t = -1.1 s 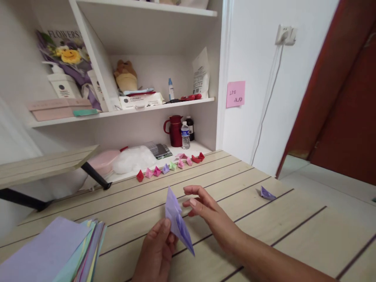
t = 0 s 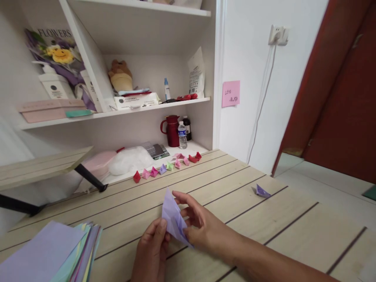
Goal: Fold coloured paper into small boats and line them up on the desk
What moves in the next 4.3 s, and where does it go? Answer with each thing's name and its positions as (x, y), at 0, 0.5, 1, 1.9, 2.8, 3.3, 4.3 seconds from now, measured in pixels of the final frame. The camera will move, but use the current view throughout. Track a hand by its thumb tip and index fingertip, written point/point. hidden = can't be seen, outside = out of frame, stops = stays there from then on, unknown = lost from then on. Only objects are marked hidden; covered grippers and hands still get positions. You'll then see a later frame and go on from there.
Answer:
folded lavender paper: (175, 219) (186, 230) (185, 234) (177, 268) outside (197, 281) outside
left hand: (169, 221)/(170, 226) (175, 223)/(179, 226) (172, 223)/(176, 232) outside/(164, 259) outside outside outside
right hand: (183, 238)/(173, 195) (179, 231)/(177, 213) (176, 235)/(179, 225) (185, 262)/(181, 253) (187, 278)/outside (196, 269)/(198, 269) outside

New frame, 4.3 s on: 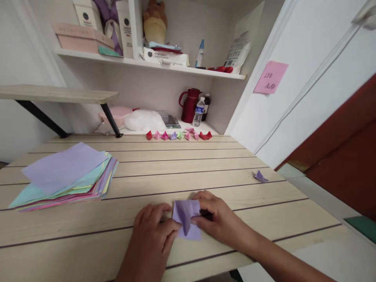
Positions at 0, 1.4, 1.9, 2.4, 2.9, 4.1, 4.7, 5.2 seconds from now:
folded lavender paper: (186, 219) (176, 197) (170, 200) (170, 209) (176, 209) (192, 221) (191, 229) (191, 241)
left hand: (171, 228)/(179, 230) (180, 204)/(176, 201) (174, 204)/(171, 206) (178, 212)/(173, 208) (176, 211)/(177, 207) (183, 217)/(180, 206) (172, 230)/(183, 223) (168, 240)/(181, 222)
right hand: (192, 219)/(194, 220) (192, 202)/(196, 204) (197, 216)/(200, 215) (200, 214)/(182, 222) (188, 213)/(192, 220) (192, 211)/(196, 220) (207, 228)/(200, 223) (202, 239)/(198, 236)

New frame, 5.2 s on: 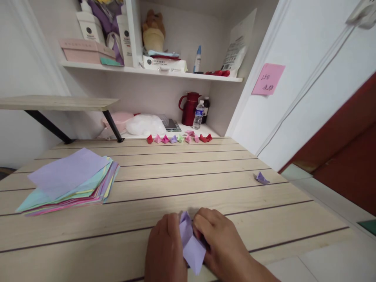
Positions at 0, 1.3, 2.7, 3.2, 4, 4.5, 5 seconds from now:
folded lavender paper: (192, 244) (185, 236) (189, 240) (192, 237) (194, 266) (194, 264) (191, 265)
right hand: (203, 242)/(199, 239) (192, 223)/(184, 216) (209, 272)/(191, 227) (217, 249)/(204, 210) outside/(197, 253) (205, 250)/(199, 252) (201, 249)/(199, 252)

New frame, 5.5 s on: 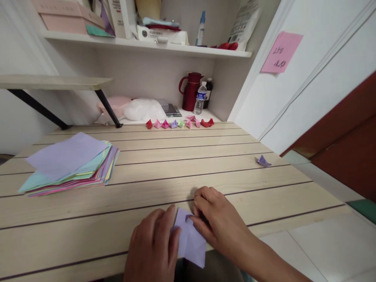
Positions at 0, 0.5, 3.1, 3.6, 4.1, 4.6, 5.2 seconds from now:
folded lavender paper: (190, 237) (192, 236) (216, 245) (196, 226) (198, 223) (194, 217) (195, 215)
left hand: (174, 231)/(174, 212) (178, 254)/(187, 237) (201, 219)/(194, 236) (178, 204)/(181, 199) (194, 246)/(195, 230) (183, 222)/(182, 228) (182, 225)/(191, 213)
right hand: (193, 217)/(196, 218) (203, 213)/(198, 215) (256, 249)/(244, 211) (213, 245)/(198, 225) (209, 238)/(201, 226) (207, 216)/(208, 217) (202, 211)/(210, 212)

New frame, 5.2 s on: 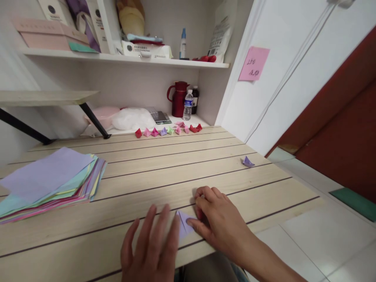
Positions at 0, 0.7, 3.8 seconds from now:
left hand: (170, 236)/(179, 223) (184, 253)/(188, 220) (167, 225)/(158, 208)
right hand: (191, 219)/(199, 218) (191, 271)/(186, 232) (187, 227)/(202, 230)

